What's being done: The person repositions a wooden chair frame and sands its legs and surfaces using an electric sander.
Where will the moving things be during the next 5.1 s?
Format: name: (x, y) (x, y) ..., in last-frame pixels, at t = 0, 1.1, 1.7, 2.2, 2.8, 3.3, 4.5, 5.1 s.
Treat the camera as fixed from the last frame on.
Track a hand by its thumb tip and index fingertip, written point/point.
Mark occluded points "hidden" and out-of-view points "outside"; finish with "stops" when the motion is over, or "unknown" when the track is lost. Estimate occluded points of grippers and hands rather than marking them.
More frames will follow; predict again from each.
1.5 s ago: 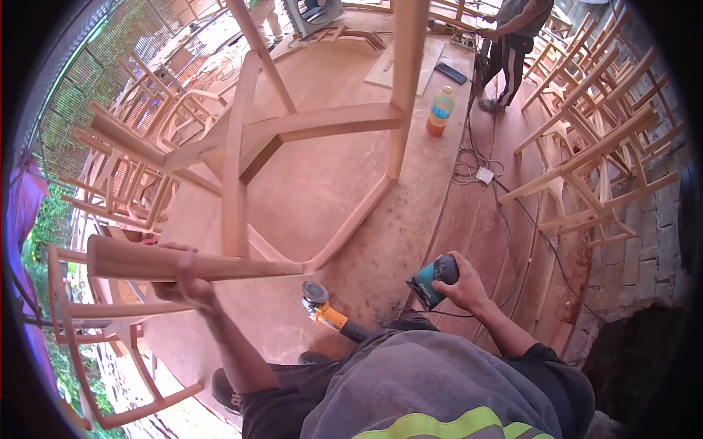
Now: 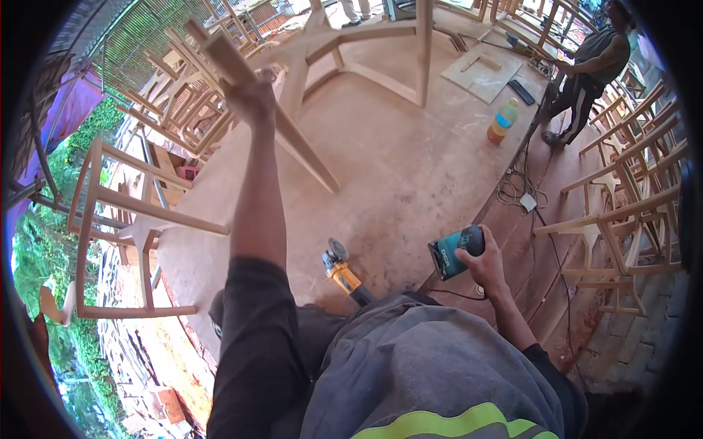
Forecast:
wooden chair frame: (299, 53) (277, 154) (269, 173) (279, 165) (275, 159) (274, 133) (269, 119) (266, 120)
teal electric sander: (455, 251) (250, 210) (197, 233) (175, 216) (180, 230) (206, 251) (232, 258) (210, 245)
left hand: (266, 65)/(229, 70) (191, 276)/(166, 272) (111, 279)/(109, 275) (113, 280)/(110, 277) (113, 270)/(109, 274) (123, 278)/(113, 269) (124, 280)/(116, 284) (116, 300)/(110, 272)
right hand: (461, 251)/(479, 227) (260, 166)/(259, 190) (201, 201)/(202, 215) (184, 202)/(173, 196) (179, 204)/(180, 219) (192, 226)/(210, 237) (210, 223)/(220, 240) (181, 228)/(198, 237)

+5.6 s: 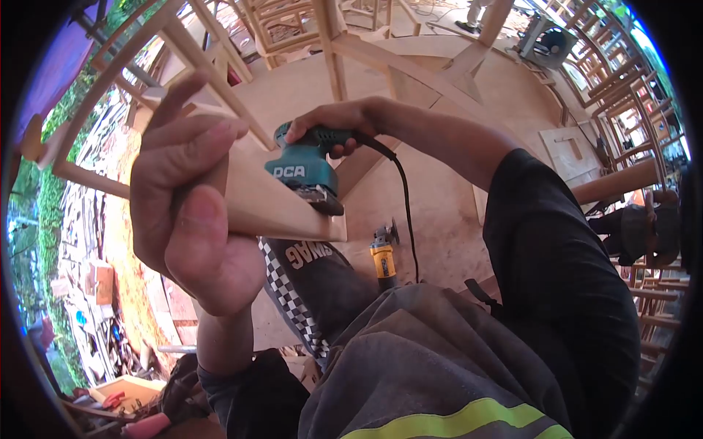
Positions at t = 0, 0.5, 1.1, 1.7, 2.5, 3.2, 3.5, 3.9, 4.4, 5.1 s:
wooden chair frame: (439, 79) (432, 95) (440, 94) (434, 97) (426, 100) (426, 100) (426, 100) (426, 100) (426, 100) (411, 107)
teal electric sander: (305, 168) (359, 181) (352, 151) (412, 199) (471, 251) (499, 267) (506, 268) (497, 271) (504, 250) (530, 206)
left hand: (191, 209)/(224, 121) (214, 143)/(240, 85) (270, 105)/(294, 61) unknown
right hand: (289, 139)/(301, 154) (383, 147)/(379, 168) (350, 119)/(357, 138) unknown

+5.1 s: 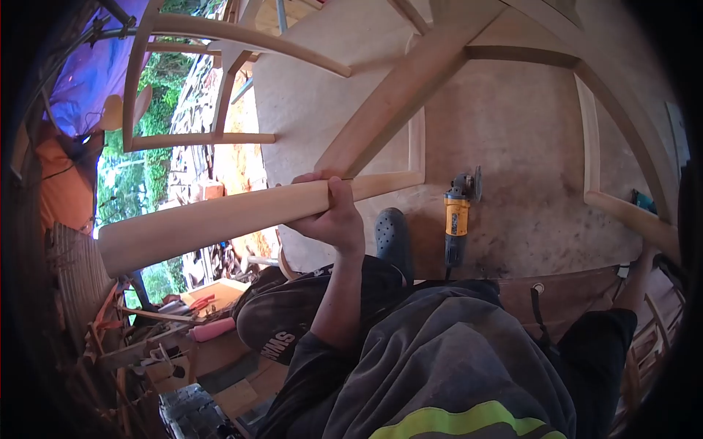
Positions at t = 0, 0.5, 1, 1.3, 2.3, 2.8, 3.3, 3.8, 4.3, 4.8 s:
wooden chair frame: (461, 31) (468, 38) (474, 27) outside outside outside outside outside outside hidden
left hand: (335, 176)/(287, 182) (375, 185)/(327, 177) (416, 183)/(403, 172) (365, 226)/(360, 216) (243, 144)/(252, 130) (226, 97)/(259, 93) (344, 127)/(345, 125) outside unknown
right hand: (641, 224)/(655, 222) (625, 250)/(637, 240) (609, 205)/(618, 193) (643, 255)/(644, 249) unknown

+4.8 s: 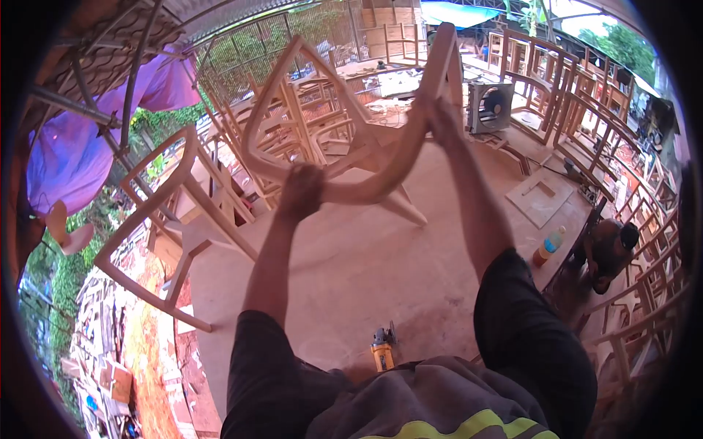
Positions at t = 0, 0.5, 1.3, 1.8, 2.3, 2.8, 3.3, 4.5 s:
wooden chair frame: (368, 148) (422, 159) (440, 201) (363, 240) (379, 223) (406, 204) (400, 204) (320, 234)
left hand: (322, 193)/(320, 177) (331, 211)/(330, 214) (298, 238)/(297, 236) (230, 234)/(238, 234) (305, 165)/(308, 160) (380, 217)/(326, 205) (291, 184)/(255, 164) (330, 251)/(304, 232)
right hand: (419, 97)/(417, 95) (439, 171)/(431, 165) (517, 217)/(499, 186) (426, 167)/(409, 165) (490, 135)/(476, 126) (543, 114)/(539, 109) (517, 173)/(513, 158) (519, 152)/(546, 145)

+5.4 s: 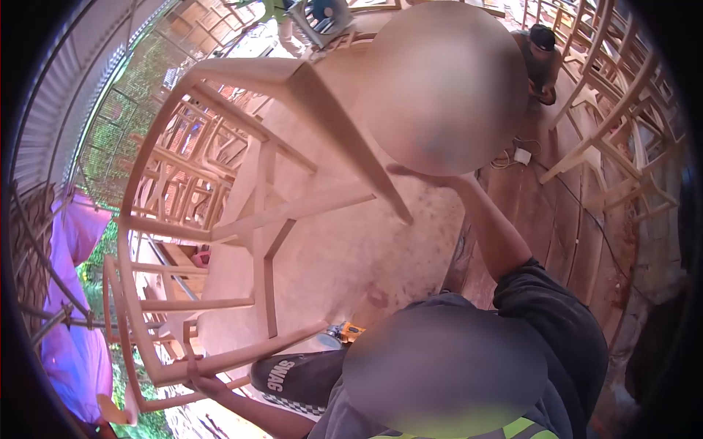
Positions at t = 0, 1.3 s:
left hand: (190, 359)/(184, 356) (459, 250)/(455, 222)
right hand: (390, 168)/(395, 123) (461, 228)/(486, 181)

